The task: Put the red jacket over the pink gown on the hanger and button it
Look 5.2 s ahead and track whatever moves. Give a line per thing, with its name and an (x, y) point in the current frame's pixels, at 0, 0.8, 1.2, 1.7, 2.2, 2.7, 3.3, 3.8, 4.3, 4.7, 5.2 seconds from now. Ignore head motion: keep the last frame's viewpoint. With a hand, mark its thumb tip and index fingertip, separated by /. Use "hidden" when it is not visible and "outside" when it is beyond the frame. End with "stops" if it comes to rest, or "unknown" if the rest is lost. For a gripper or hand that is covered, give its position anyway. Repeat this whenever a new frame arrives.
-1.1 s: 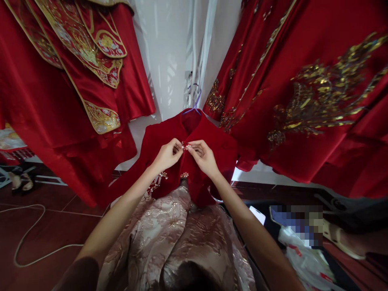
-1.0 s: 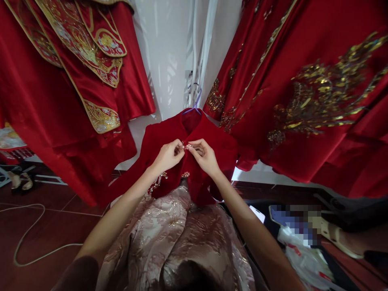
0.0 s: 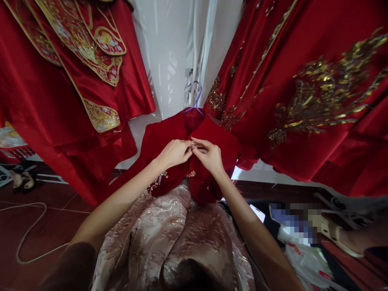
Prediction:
left hand: (191, 150)/(191, 152) (166, 161)/(164, 155) (168, 159)/(164, 154) (168, 157)/(170, 156) (168, 158)/(170, 155) (169, 160)/(170, 156) (165, 164)/(166, 160) (166, 186)/(168, 177) (170, 184)/(169, 175) (166, 181)/(166, 177) (168, 180)/(166, 176)
right hand: (193, 148)/(192, 139) (215, 149)/(214, 142) (182, 162)/(179, 157) (174, 160)/(173, 154) (174, 158)/(175, 153) (174, 157)/(174, 152) (179, 163)/(176, 160) (190, 180)/(186, 179) (181, 186)/(182, 185) (174, 180)/(175, 181) (172, 178)/(175, 179)

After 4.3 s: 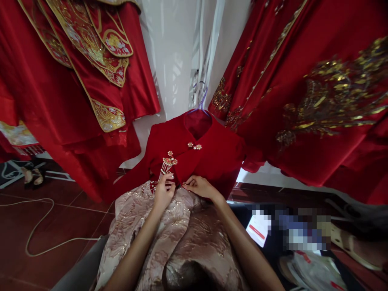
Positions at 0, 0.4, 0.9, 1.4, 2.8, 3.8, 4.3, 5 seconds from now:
left hand: (174, 184)/(173, 176) (170, 181)/(170, 177) (172, 180)/(171, 176) (172, 180)/(172, 178) (173, 180)/(172, 179) (168, 177)/(165, 175) stops
right hand: (185, 187)/(186, 186) (178, 180)/(180, 182) (176, 178)/(179, 180) (177, 177)/(178, 177) (178, 181)/(180, 176) (208, 188)/(208, 186) (245, 217)/(271, 216) (250, 219)/(275, 222)

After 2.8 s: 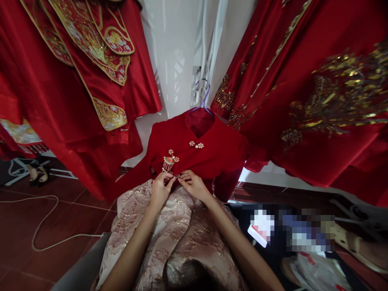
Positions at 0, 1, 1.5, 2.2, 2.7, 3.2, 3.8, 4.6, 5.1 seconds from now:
left hand: (174, 179)/(173, 178) (169, 176)/(167, 174) stops
right hand: (179, 180)/(181, 175) (209, 187)/(210, 186) (247, 217)/(274, 216) (252, 219)/(278, 222) (252, 220)/(278, 224) (253, 221)/(273, 223) stops

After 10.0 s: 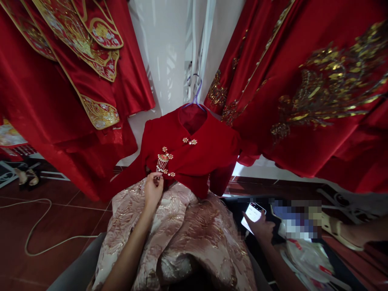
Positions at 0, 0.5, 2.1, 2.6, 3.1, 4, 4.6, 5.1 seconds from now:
left hand: (162, 178)/(161, 175) (162, 178)/(161, 175) (162, 178)/(161, 175) (162, 178)/(161, 175) (168, 178)/(167, 174) (172, 177)/(170, 177) (169, 154)/(170, 152) (191, 146)/(191, 139)

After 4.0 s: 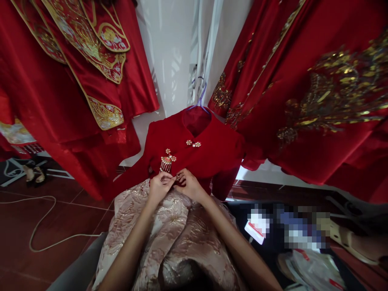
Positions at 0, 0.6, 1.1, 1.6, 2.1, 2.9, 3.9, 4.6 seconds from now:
red jacket with gold clasps: (193, 154) (193, 154) (196, 154) (200, 154) (196, 153) (196, 129) (145, 177) (145, 177)
pink brocade gown: (180, 230) (180, 230) (180, 230) (180, 230) (180, 230) (180, 230) (179, 216) (178, 220)
left hand: (175, 179)/(173, 179) (172, 155)/(174, 154) (195, 148)/(195, 142) (197, 144)/(195, 144) (195, 142)/(195, 145) (155, 121)/(152, 104) (168, 124)/(165, 130) (164, 139)/(165, 144)
right hand: (175, 187)/(177, 177) (180, 187)/(185, 183) (194, 197)/(197, 192) (200, 182)/(202, 179) (205, 166)/(205, 161) (218, 130)/(230, 131) (234, 128)/(234, 130) (252, 153)/(252, 157)

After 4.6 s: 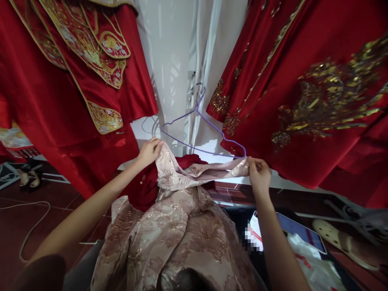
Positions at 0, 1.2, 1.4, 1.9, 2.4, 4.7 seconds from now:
red jacket with gold clasps: (144, 184) (144, 184) (144, 184) (144, 184) (144, 184) (174, 144)
left hand: (163, 144)/(164, 148) (198, 154)/(198, 159) (170, 142)/(172, 145) (148, 135)/(150, 140) (165, 127)/(167, 131) (178, 127)/(174, 128)
right hand: (250, 158)/(250, 161) (228, 129)/(228, 129) (228, 129)/(230, 129) (230, 128)/(232, 131) (228, 129)/(231, 132) (207, 125)/(216, 118)

